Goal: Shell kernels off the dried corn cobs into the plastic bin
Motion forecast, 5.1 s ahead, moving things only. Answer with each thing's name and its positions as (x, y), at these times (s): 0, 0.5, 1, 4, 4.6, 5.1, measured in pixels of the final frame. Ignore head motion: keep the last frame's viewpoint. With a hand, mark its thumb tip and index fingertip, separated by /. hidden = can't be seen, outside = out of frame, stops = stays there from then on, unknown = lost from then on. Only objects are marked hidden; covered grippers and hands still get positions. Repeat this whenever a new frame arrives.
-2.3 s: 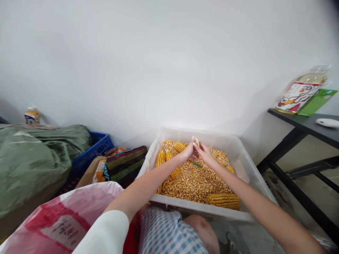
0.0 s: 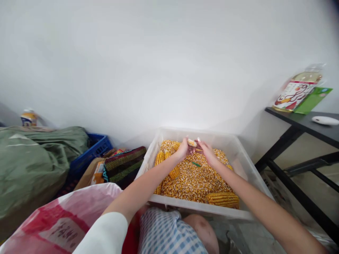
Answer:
small, mostly shelled corn cob: (192, 143) (193, 146) (194, 147) (194, 149) stops
left hand: (188, 136)/(195, 147) (190, 136)/(193, 150) (193, 139)/(193, 150) (191, 138)/(193, 149) (192, 139)/(192, 151) (194, 141)/(192, 152)
right hand: (198, 141)/(194, 142) (194, 146)/(192, 149) (197, 141)/(195, 149) (192, 146)/(189, 153) (194, 143)/(192, 155) (194, 144)/(188, 151)

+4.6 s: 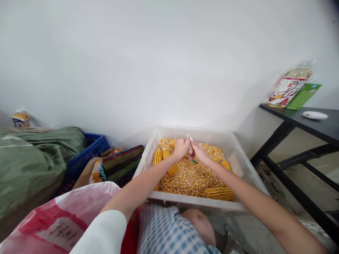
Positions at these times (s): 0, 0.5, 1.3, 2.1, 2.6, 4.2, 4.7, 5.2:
small, mostly shelled corn cob: (190, 148) (192, 148) (189, 145) (187, 143) (181, 138) (184, 141) (185, 142) (187, 144)
green-handled screwdriver: (194, 162) (194, 162) (194, 162) (194, 162) hidden (199, 139) (198, 141) (200, 139)
left hand: (189, 137)/(189, 149) (190, 138)/(190, 149) (189, 133)/(188, 145) (187, 133)/(185, 142) (182, 128)/(183, 134) (187, 134)/(187, 139) (187, 134)/(188, 140) (193, 139)/(194, 143)
right hand: (191, 140)/(190, 152) (191, 141)/(185, 148) (190, 141)/(189, 149) (192, 138)/(187, 149) (193, 158)/(193, 158) (196, 137)/(197, 139) (194, 141)/(194, 142) (197, 136)/(198, 140)

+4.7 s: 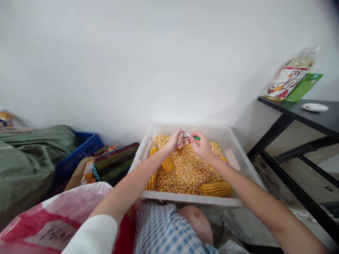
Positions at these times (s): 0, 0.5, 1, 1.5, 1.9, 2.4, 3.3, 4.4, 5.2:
left hand: (183, 130)/(184, 137) (189, 136)/(189, 140) (185, 132)/(186, 140) (186, 134)/(188, 140) (190, 139)/(189, 144) (187, 133)/(187, 141) (183, 126)/(184, 136) (186, 134)/(186, 141) (179, 128)/(181, 134)
right hand: (189, 138)/(190, 139) (193, 132)/(193, 137) (195, 129)/(195, 134) (192, 134)/(193, 137) (194, 131)/(195, 136) (188, 137)/(190, 142) (193, 132)/(194, 136) (191, 134)/(192, 138) (192, 133)/(188, 135)

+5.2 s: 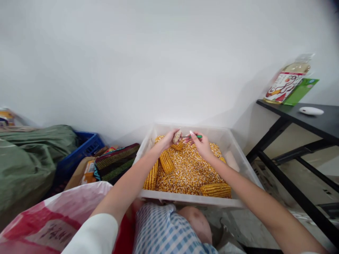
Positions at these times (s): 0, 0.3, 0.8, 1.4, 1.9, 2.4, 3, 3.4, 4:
small, mostly shelled corn cob: (177, 136) (178, 136) (177, 137) (178, 138) (181, 138) (178, 136) (157, 145) (54, 247) hidden
green-handled screwdriver: (194, 136) (194, 137) (192, 139) (193, 138) (192, 138) (191, 139) (192, 148) (191, 148) (204, 141)
left hand: (179, 129)/(182, 135) (182, 130)/(182, 137) (180, 130)/(181, 136) (181, 133)/(181, 138) (182, 132)/(182, 139) (179, 130)/(181, 139) (162, 146)/(162, 143) (75, 204)/(79, 198) (182, 149)/(182, 142)
right hand: (192, 134)/(188, 136) (192, 134)/(187, 137) (189, 137)/(186, 137) (190, 136)/(187, 139) (190, 137)/(188, 140) (188, 138)/(186, 142) (187, 148)/(189, 151) (188, 149)/(190, 153) (198, 141)/(201, 147)

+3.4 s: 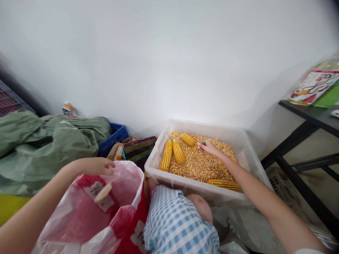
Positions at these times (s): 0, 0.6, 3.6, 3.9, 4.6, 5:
green-handled screwdriver: (202, 144) (215, 139) hidden hidden hidden hidden
large yellow corn cob: (223, 185) (223, 185) hidden hidden hidden (193, 148)
left hand: (114, 170)/(116, 167) (193, 144)/(194, 138) unknown
right hand: (199, 144)/(200, 148) (210, 138)/(212, 144) (197, 143)/(198, 145) (197, 146)/(196, 145) (199, 147)/(196, 147) (202, 144)/(202, 147)

